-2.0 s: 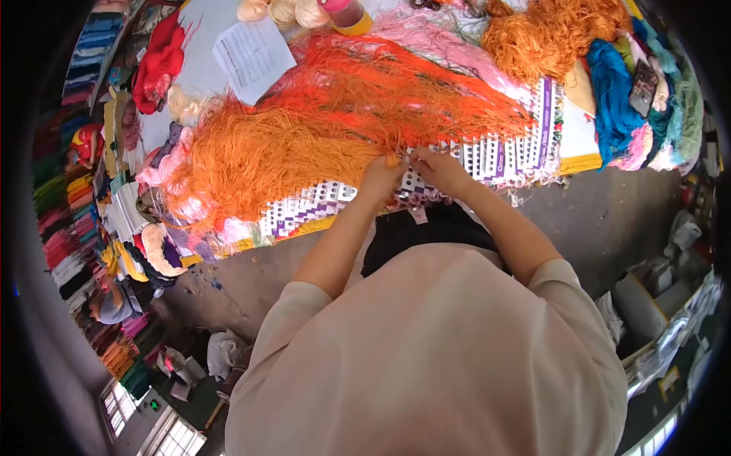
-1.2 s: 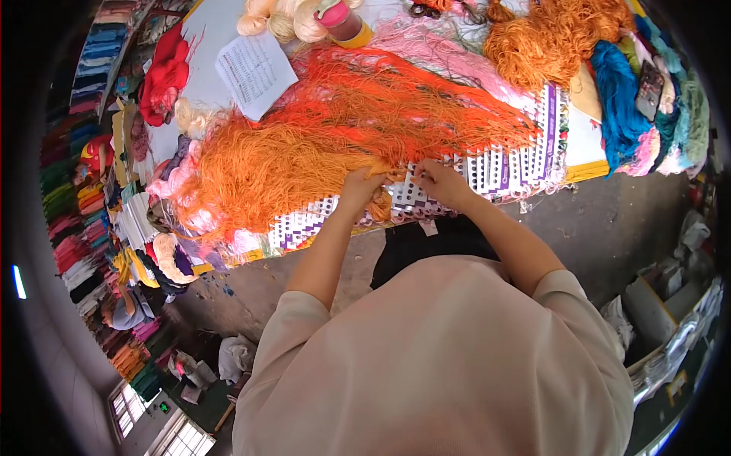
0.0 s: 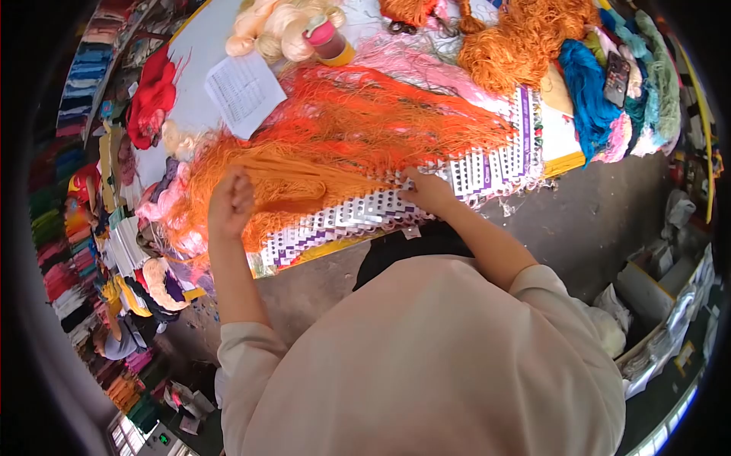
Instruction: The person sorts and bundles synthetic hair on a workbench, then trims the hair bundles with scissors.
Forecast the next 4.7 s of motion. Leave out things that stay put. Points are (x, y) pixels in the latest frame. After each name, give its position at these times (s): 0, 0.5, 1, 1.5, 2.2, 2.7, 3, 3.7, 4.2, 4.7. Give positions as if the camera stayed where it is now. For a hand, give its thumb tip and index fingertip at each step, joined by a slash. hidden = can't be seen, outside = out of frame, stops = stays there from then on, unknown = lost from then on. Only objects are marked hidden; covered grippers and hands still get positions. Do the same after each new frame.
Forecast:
light orange fiber bundle: (286, 186) (228, 216) (212, 233) (212, 241) (221, 249) (224, 248) (220, 246) (232, 231) (239, 222) (267, 190)
left hand: (231, 167)/(240, 175) (297, 178)/(328, 165) (307, 193)/(339, 179) (302, 199)/(343, 192) (337, 220)/(359, 205) (331, 208)/(352, 198) (319, 187)/(343, 184) (338, 186)/(371, 177) (362, 191)/(376, 198) (180, 209)/(178, 212)
right hand: (402, 196)/(408, 181) (365, 191)/(366, 190) (341, 206)/(342, 206) (337, 217)/(339, 213) (350, 224)/(350, 221) (371, 215)/(368, 214) (364, 224)/(362, 234) (380, 206)/(378, 204) (424, 186)/(422, 191) (600, 224)/(601, 217)

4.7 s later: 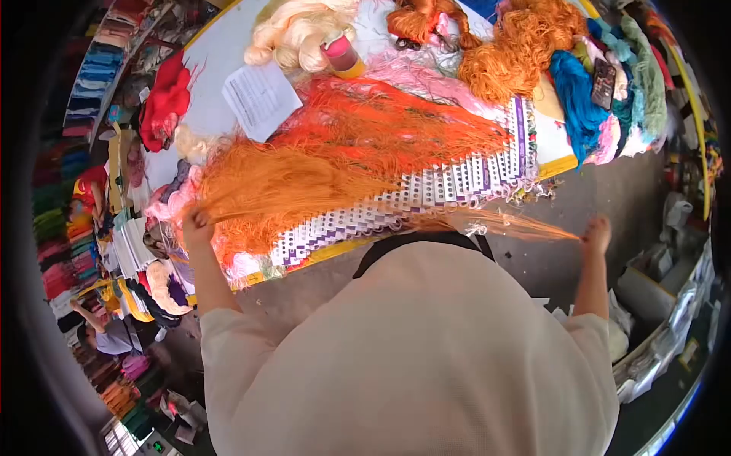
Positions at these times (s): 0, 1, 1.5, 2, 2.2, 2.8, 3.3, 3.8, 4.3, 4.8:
light orange fiber bundle: (280, 192) (313, 176) stops
left hand: (194, 204)/(193, 208) (416, 184)/(412, 187) (418, 177)/(419, 183) (420, 176)/(422, 182) (410, 177)/(411, 184) (408, 175)/(407, 181) (414, 177)/(412, 178) (418, 178)/(417, 183) (398, 176)/(400, 179) (393, 171)/(397, 177)
right hand: (594, 219)/(595, 213) (430, 176)/(430, 176) stops

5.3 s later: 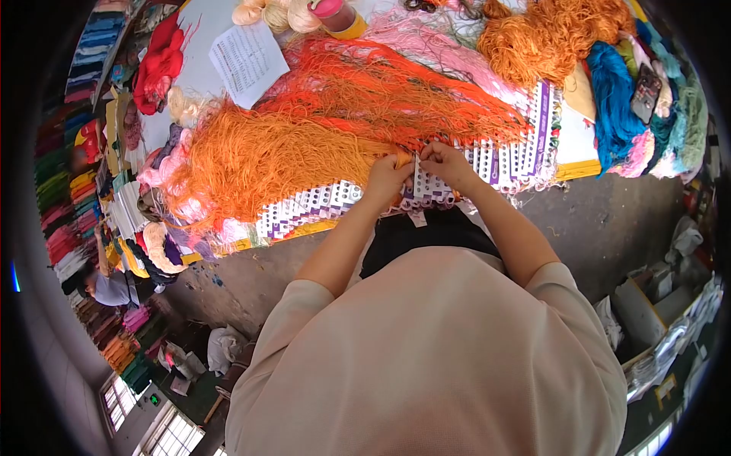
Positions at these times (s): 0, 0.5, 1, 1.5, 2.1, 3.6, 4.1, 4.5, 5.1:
left hand: (413, 166)/(415, 166) (415, 164)/(414, 167) (407, 161)/(408, 168) (387, 159)/(390, 162) (388, 154)/(392, 160) (380, 154)/(392, 158) (411, 161)/(410, 160) (396, 154)/(400, 156) (387, 149)/(393, 154)
right hand: (422, 166)/(424, 161) (422, 166)/(424, 160) (425, 161)/(428, 160) (426, 162)/(427, 159) (423, 164)/(427, 161) (433, 146)/(424, 154) stops

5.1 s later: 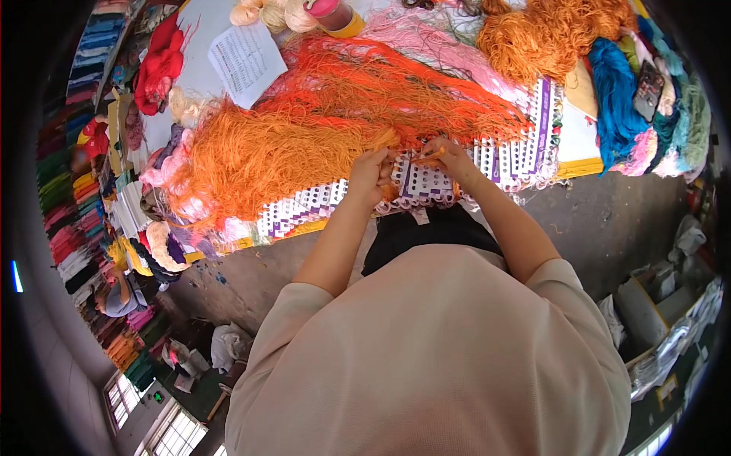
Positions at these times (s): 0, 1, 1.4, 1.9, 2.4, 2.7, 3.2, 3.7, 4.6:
light orange fiber bundle: (294, 153) (295, 153) (296, 152) (302, 154) (299, 154) (299, 155) (298, 153) (280, 154) (209, 198)
left hand: (385, 148)/(391, 153) (402, 154)/(394, 160) (412, 142)/(412, 149) (437, 156)/(431, 162) (390, 172)/(391, 185) (401, 176)/(414, 176) (423, 176)/(427, 178) (228, 144)/(230, 149) (294, 154)/(343, 136)
right hand: (431, 142)/(426, 153) (438, 136)/(427, 151) (438, 137)/(427, 149) (436, 139)/(428, 148) (427, 160)/(427, 154) (425, 162)/(426, 156) (425, 169)/(425, 160) (417, 161)/(423, 160) (332, 176)/(332, 165)

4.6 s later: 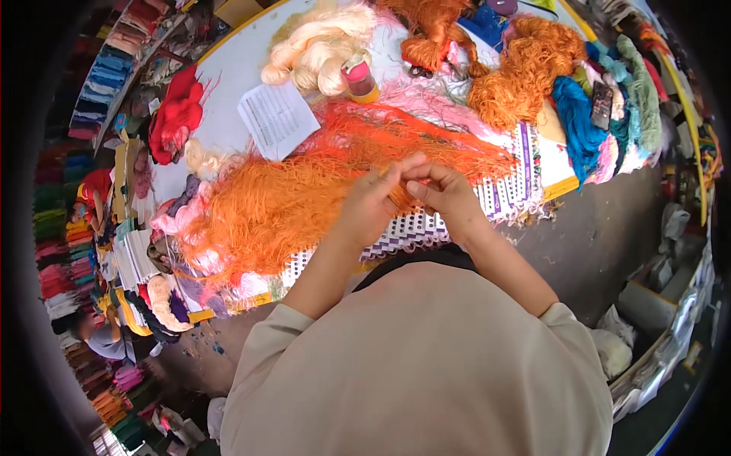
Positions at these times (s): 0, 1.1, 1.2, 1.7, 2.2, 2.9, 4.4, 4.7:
light orange fiber bundle: (297, 205) (269, 226) (271, 227) (271, 227) (267, 228) (265, 223) (264, 222) (311, 206)
left hand: (392, 164)/(417, 158) (376, 193)/(401, 188) (376, 189)/(399, 184) (371, 184)/(405, 181) (359, 186)/(388, 186) (373, 186)/(385, 181) (395, 184)/(412, 199) (258, 172)/(258, 175)
right hand: (410, 186)/(406, 181) (390, 205)/(390, 206) (394, 202)/(394, 204) (408, 198)/(407, 201) (404, 194)/(403, 197) (395, 192)/(398, 195) (457, 182)/(449, 193) (517, 197)/(515, 198)

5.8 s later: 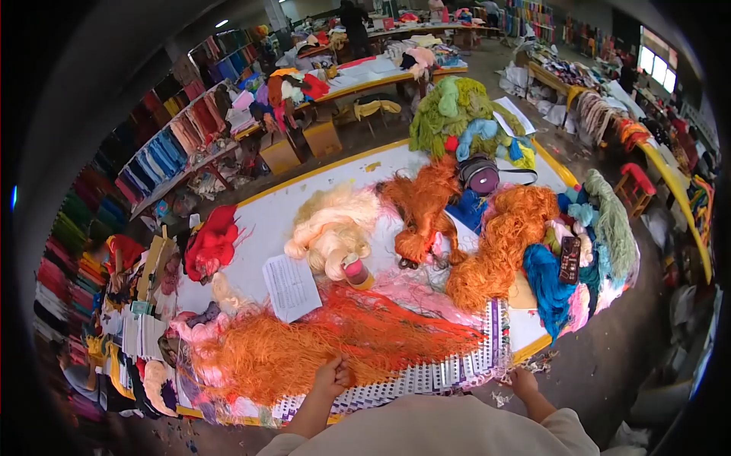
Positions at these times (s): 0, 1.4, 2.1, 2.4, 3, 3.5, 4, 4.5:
left hand: (339, 357)/(344, 358) (358, 370)/(361, 373) (349, 371)/(354, 378) stops
right hand: (513, 373)/(515, 375) (522, 387)/(524, 388) (525, 379)/(524, 382) (524, 375)/(526, 378) (479, 361)/(484, 363) stops

